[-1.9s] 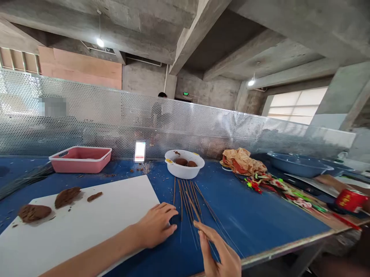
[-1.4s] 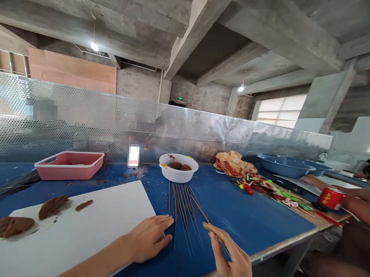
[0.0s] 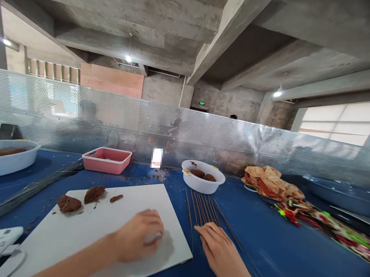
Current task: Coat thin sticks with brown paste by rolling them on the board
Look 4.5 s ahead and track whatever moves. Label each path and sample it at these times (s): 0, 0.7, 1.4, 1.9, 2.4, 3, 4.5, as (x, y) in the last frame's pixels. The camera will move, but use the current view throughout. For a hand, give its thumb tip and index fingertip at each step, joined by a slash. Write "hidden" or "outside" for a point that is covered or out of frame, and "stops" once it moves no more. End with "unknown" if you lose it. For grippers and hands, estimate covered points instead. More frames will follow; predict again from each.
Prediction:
small roll of brown paste: (117, 199) (119, 196) (139, 210) (138, 211) (137, 211) (136, 211) (143, 208)
left hand: (160, 237)/(164, 239) (121, 195)/(124, 195) (136, 210)/(145, 206) (136, 214)/(144, 205) (139, 215)/(144, 208) (140, 217)/(144, 209) outside
right hand: (205, 236)/(192, 229) (138, 200)/(137, 207) (137, 207)/(133, 213) (136, 206)/(136, 217) (135, 209)/(133, 216) (136, 210)/(132, 216) (142, 200)/(140, 209)

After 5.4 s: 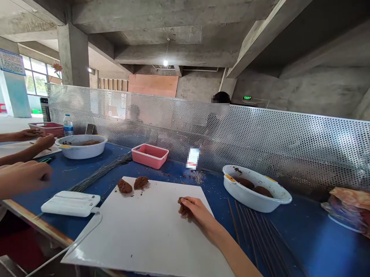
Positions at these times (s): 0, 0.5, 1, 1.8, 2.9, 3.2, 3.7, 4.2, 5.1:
small roll of brown paste: (183, 206) (183, 208) (184, 204) (187, 200) (173, 238) (183, 209) (190, 201) (191, 201) (195, 198)
bare thin stick: hidden hidden hidden (196, 190) (171, 171) (164, 166) (180, 185) hidden hidden
right hand: (180, 197)/(179, 205) (180, 199)/(178, 207) (181, 195)/(178, 199) (186, 189)/(182, 193) (164, 227)/(170, 248) (178, 196)/(175, 211) (185, 190)/(183, 197) (185, 188)/(185, 199) (192, 183)/(193, 198)

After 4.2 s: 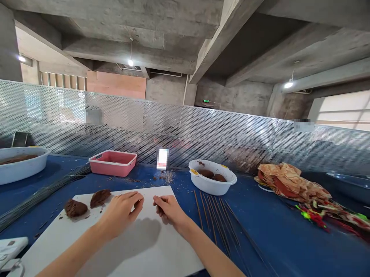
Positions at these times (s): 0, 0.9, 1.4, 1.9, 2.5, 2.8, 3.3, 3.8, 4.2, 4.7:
small roll of brown paste: (159, 208) (163, 203) (158, 206) (159, 208) (158, 213) (158, 208) (160, 208) (159, 210) (160, 195) (153, 211)
left hand: (142, 201)/(144, 207) (136, 202)/(131, 211) (139, 210)/(137, 216) (137, 209)/(136, 216) (136, 208)/(134, 216) (136, 208)/(134, 217) (136, 208)/(133, 216) (136, 207)/(133, 216) (137, 209)/(135, 215) (133, 204)/(132, 213)
right hand: (153, 195)/(154, 207) (159, 187)/(161, 203) (155, 193)/(152, 206) (154, 194)/(156, 205) (151, 198)/(152, 207) (155, 193)/(152, 205) (154, 196)/(155, 202) (152, 201)/(152, 204) (154, 197)/(154, 195) (150, 212)/(146, 203)

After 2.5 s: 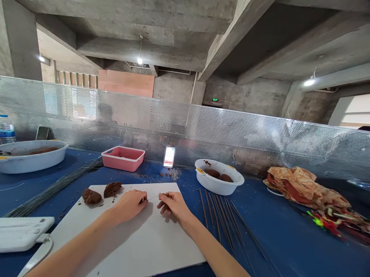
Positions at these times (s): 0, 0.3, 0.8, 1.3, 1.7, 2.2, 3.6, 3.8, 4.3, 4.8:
small roll of brown paste: (165, 206) (165, 202) (167, 202) (166, 203) (167, 190) (160, 204) hidden hidden hidden hidden
left hand: (145, 200)/(142, 207) (144, 200)/(143, 207) (144, 199)/(142, 207) (144, 199)/(142, 207) (145, 201)/(143, 206) (142, 196)/(141, 204) (168, 216)/(175, 209) (175, 216)/(182, 211) (165, 226)/(174, 218) (176, 210)/(182, 205)
right hand: (159, 192)/(159, 200) (163, 187)/(159, 199) (161, 190)/(162, 196) (159, 194)/(160, 197) (162, 191)/(161, 189) (157, 204)/(153, 196) (177, 185)/(173, 187) (178, 186)/(174, 188) (179, 186)/(177, 188) (183, 188)/(181, 187)

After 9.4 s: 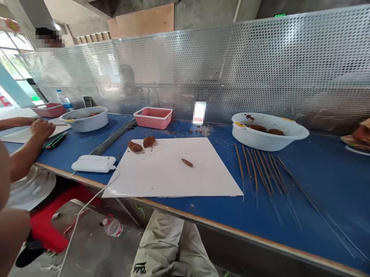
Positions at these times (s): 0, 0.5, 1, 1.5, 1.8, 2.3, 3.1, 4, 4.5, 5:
small roll of brown paste: (187, 163) (187, 163) (187, 163) (186, 160) hidden hidden hidden (181, 170) (187, 151) (187, 148)

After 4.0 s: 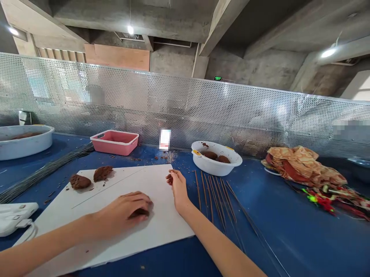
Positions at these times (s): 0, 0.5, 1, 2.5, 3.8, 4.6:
small roll of brown paste: (140, 212) (149, 186) (150, 182) (150, 193) hidden hidden
left hand: (145, 216)/(148, 218) (157, 187)/(154, 184) (152, 184)/(153, 184) (154, 181)/(149, 186) (123, 175)/(132, 175) (126, 178)/(132, 176)
right hand: (171, 168)/(169, 172) (154, 180)/(151, 180) (153, 179)/(152, 182) (159, 176)/(152, 179) (135, 190)/(142, 180) (123, 225)/(134, 200)

